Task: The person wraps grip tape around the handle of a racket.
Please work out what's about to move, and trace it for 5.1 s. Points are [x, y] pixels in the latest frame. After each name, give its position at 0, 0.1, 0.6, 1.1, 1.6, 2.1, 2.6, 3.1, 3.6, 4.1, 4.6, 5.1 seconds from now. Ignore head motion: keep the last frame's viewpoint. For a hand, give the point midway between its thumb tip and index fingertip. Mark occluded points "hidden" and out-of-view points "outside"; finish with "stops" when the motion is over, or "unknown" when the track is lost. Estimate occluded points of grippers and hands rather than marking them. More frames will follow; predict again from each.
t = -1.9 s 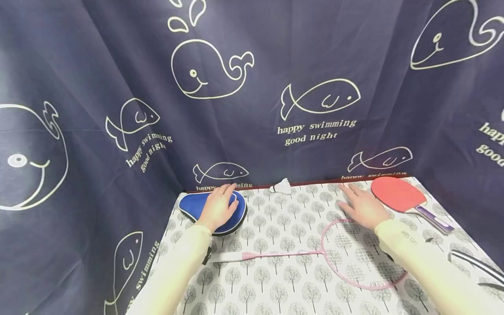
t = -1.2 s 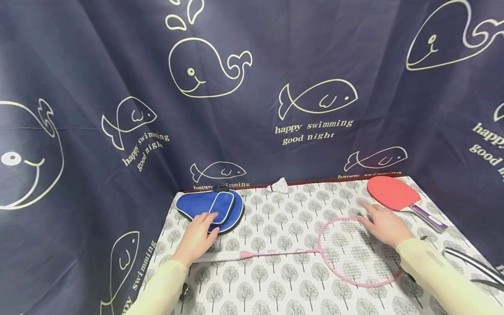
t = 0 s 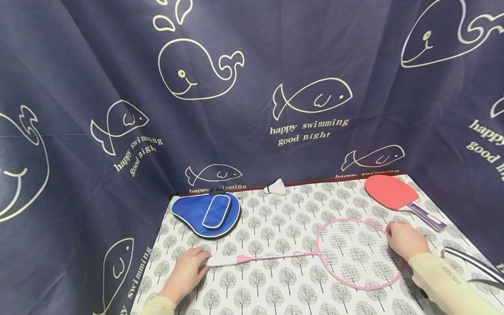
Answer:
pink badminton racket: [312, 254] [312, 253] [311, 247] [314, 233] [315, 230] [312, 229] [307, 222] [303, 194] [293, 178] [286, 168] [275, 159] [267, 151]
left hand: [213, 264] [214, 264] [215, 269] [225, 277] [245, 285] [247, 296] [246, 293] [262, 282] [283, 273] [288, 262] [291, 250] [287, 233]
right hand: [396, 237] [397, 237] [392, 218] [388, 192] [377, 177] [366, 171] [367, 174] [352, 165] [333, 136] [322, 121] [303, 118] [294, 106]

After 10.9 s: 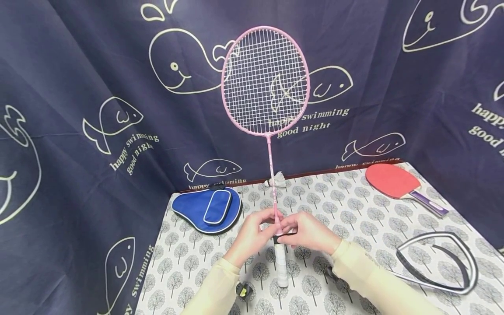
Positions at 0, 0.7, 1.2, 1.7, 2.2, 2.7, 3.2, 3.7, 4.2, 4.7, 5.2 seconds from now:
black grip tape: [413, 272] [416, 271] [416, 272] [413, 259] [413, 259] [413, 259] [413, 259] [414, 258] [412, 259] stops

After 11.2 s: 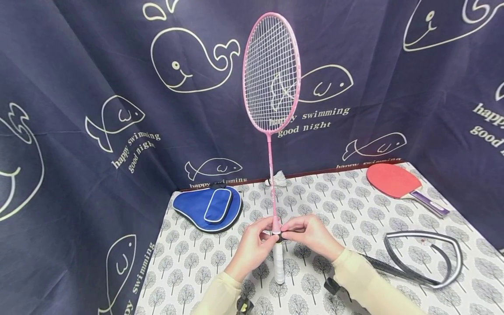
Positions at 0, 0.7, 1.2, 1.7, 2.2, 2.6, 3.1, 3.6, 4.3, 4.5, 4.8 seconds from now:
black grip tape: [394, 270] [393, 270] [393, 271] [393, 271] [391, 270] [390, 269] [386, 269] stops

